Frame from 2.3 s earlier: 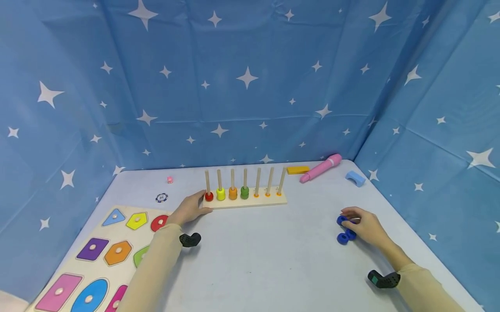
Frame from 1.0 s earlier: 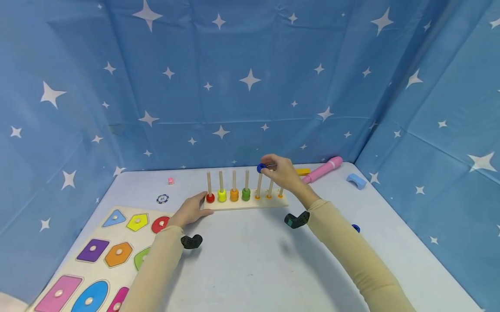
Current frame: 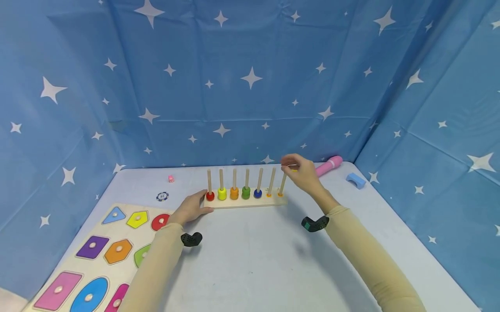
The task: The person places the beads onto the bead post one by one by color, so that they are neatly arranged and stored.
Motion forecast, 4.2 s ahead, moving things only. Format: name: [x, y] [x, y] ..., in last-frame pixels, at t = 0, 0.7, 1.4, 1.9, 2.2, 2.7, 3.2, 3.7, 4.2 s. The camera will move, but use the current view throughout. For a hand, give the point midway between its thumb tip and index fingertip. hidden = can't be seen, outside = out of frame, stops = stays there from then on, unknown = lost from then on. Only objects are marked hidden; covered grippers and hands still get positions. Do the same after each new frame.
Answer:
blue ring bead: [355, 228] [355, 228] [355, 230] [330, 203] [298, 178] [264, 165] [258, 190] stops
right hand: [286, 164] [346, 212] [358, 226] [334, 200] [302, 176] [268, 163] [267, 163] [294, 168] [334, 204]

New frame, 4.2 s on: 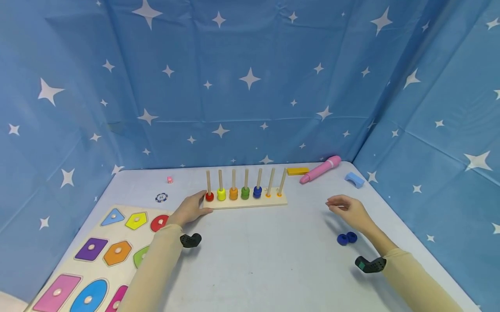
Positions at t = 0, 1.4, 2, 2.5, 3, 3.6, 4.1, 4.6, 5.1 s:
blue ring bead: [352, 237] [337, 213] [287, 168] [261, 166] [258, 186] stops
right hand: [333, 203] [339, 210] [290, 166] [262, 163] [264, 163] [299, 175] [329, 209] [343, 236] [338, 234]

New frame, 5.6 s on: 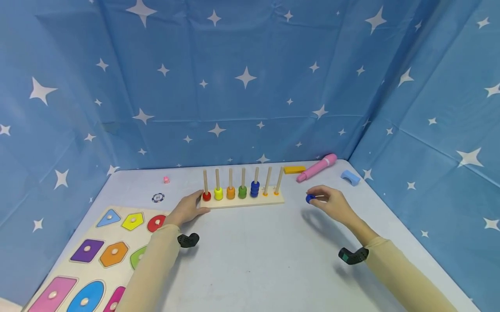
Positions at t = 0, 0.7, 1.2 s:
blue ring bead: [311, 198] [267, 163] [257, 165]
right hand: [313, 197] [270, 161] [260, 163]

